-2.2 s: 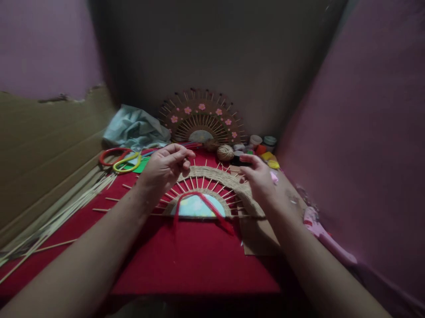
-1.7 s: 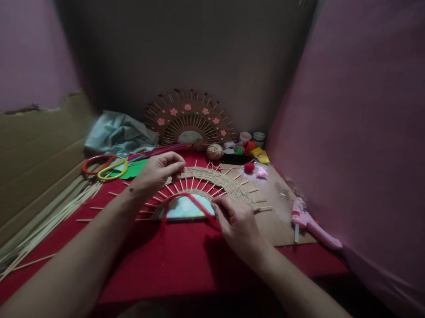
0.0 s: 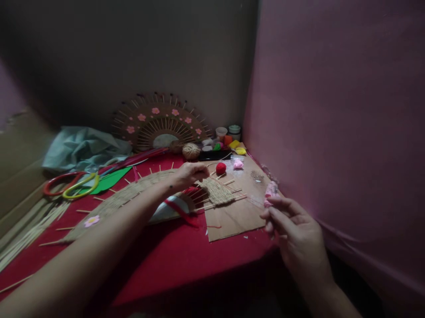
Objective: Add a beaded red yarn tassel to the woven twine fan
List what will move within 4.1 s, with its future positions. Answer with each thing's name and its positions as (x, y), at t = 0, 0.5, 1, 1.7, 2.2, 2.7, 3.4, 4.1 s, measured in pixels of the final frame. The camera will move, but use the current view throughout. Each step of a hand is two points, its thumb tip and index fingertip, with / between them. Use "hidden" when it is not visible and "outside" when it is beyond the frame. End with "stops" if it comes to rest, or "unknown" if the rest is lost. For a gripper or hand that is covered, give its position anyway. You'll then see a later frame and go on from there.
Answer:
thin red yarn strand: (236, 196) (235, 194) (237, 188) (217, 182) (187, 181) (195, 180) (207, 185) (214, 182)
left hand: (207, 176)/(207, 178) (205, 177)/(207, 179) (206, 175)/(207, 177) (190, 170)/(189, 174) (180, 179)/(182, 182) (178, 178)/(179, 180) (181, 180)/(183, 182) (180, 176)/(181, 176)
right hand: (268, 208)/(269, 201) (262, 204)/(265, 202) (267, 190)/(267, 183) (245, 178)/(242, 175) (216, 172)/(211, 172) (213, 184)/(208, 183) (242, 194)/(242, 198) (249, 184)/(249, 180)

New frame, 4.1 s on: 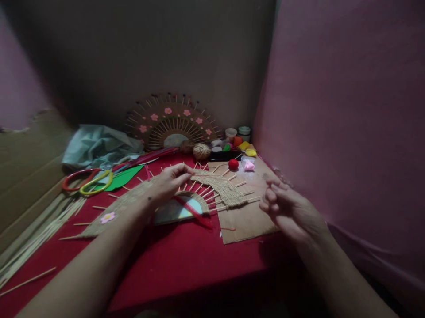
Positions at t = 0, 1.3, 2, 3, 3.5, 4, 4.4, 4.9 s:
thin red yarn strand: (229, 183) (216, 185) (222, 185) (222, 187) (226, 186) (228, 186) (228, 187) (212, 189)
left hand: (193, 176)/(194, 176) (214, 185)/(214, 190) (202, 187)/(199, 186) (203, 190)/(198, 192) (204, 191)/(199, 194) (202, 192)/(197, 193) (204, 191)/(198, 192) (207, 192)/(203, 194)
right hand: (268, 186)/(267, 182) (216, 161)/(218, 144) (251, 165)/(250, 159) (245, 183)/(246, 187) (253, 178)/(254, 186) (255, 179)/(257, 183) (255, 181)/(257, 187) (220, 192)/(218, 190)

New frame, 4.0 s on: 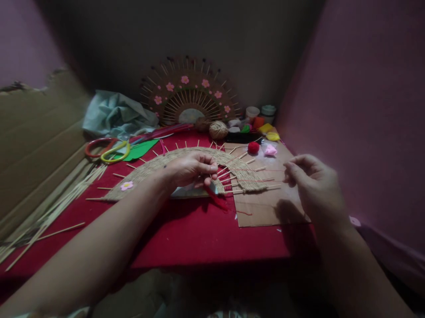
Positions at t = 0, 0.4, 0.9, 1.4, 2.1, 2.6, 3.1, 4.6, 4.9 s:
thin red yarn strand: (250, 168) (250, 169) (232, 169) (221, 168) (224, 169) (220, 174) (226, 184) (229, 171) (228, 171)
left hand: (220, 171)/(215, 171) (222, 170)/(215, 170) (226, 171)/(221, 173) (222, 168)/(221, 172) (223, 172)/(220, 181) (224, 170)/(221, 175) (228, 172)/(233, 180) (198, 148)/(197, 143) (198, 148)/(197, 143)
right hand: (284, 163)/(286, 168) (283, 165)/(284, 172) (241, 173)/(239, 170) (217, 170)/(220, 178) (229, 165)/(234, 172) (222, 174)/(222, 183) (224, 188)/(220, 198) (264, 192)/(261, 195) (264, 193)/(259, 195)

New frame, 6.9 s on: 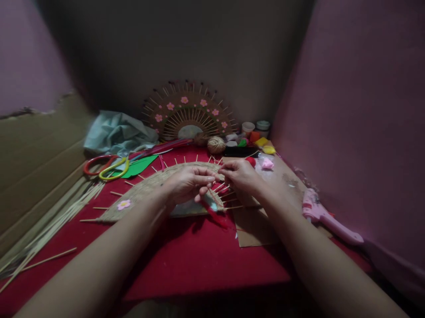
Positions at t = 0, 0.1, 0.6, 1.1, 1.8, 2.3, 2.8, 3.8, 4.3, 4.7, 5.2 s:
thin red yarn strand: (216, 175) (217, 175) (224, 175) (229, 180) (212, 167) (217, 164) (214, 165) (202, 156) (205, 159) (209, 159) (211, 162)
small red yarn ball: (250, 163) (250, 163) (250, 163) (250, 163) (250, 163) hidden hidden (251, 135) (247, 138) stops
left hand: (215, 181)/(219, 179) (214, 178)/(218, 176) (224, 181)/(224, 180) (229, 182)/(232, 182) (213, 166)/(211, 161) (206, 162)/(204, 154) (209, 165)/(207, 161) (199, 159)/(197, 154) (204, 160)/(201, 154) (208, 160)/(205, 154) (211, 164)/(209, 155)
right hand: (219, 171)/(219, 177) (221, 171)/(218, 177) (223, 171)/(222, 173) (231, 154)/(228, 151) (211, 175)/(211, 177) (230, 159)/(229, 166) (252, 165)/(247, 164) (244, 121)/(242, 119) (297, 81)/(280, 79) (245, 134)/(243, 127) (208, 172)/(209, 173)

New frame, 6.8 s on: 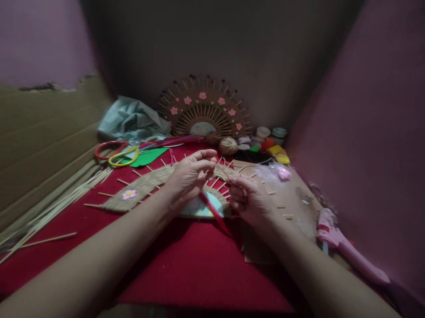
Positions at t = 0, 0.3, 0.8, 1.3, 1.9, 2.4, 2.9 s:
thin red yarn strand: (220, 166) (221, 169) (226, 170) (231, 177) (224, 175) (225, 173) (220, 177)
left hand: (217, 166)/(216, 154) (214, 166)/(216, 157) (222, 172)/(223, 165) (230, 179)/(229, 178) (220, 173)/(219, 171) (219, 172)/(215, 171) (220, 171)/(212, 166)

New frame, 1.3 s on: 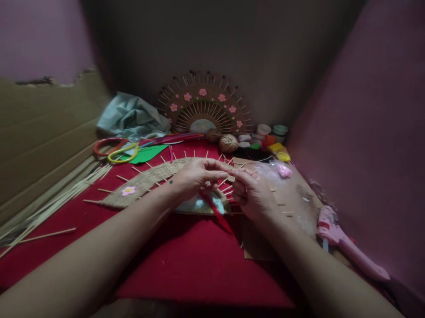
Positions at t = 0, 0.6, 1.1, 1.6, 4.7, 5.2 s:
thin red yarn strand: (231, 173) (224, 171) (225, 170) (220, 173) (198, 169) (199, 173)
left hand: (230, 176)/(229, 175) (220, 170)/(219, 168) (219, 168)/(215, 168) (220, 168)/(212, 163) (191, 158)/(191, 147) (194, 160)/(195, 149)
right hand: (230, 172)/(237, 177) (232, 172)/(238, 176) (234, 171)/(239, 175) (225, 177)/(232, 181) (348, 294)/(338, 273) (320, 309)/(299, 296)

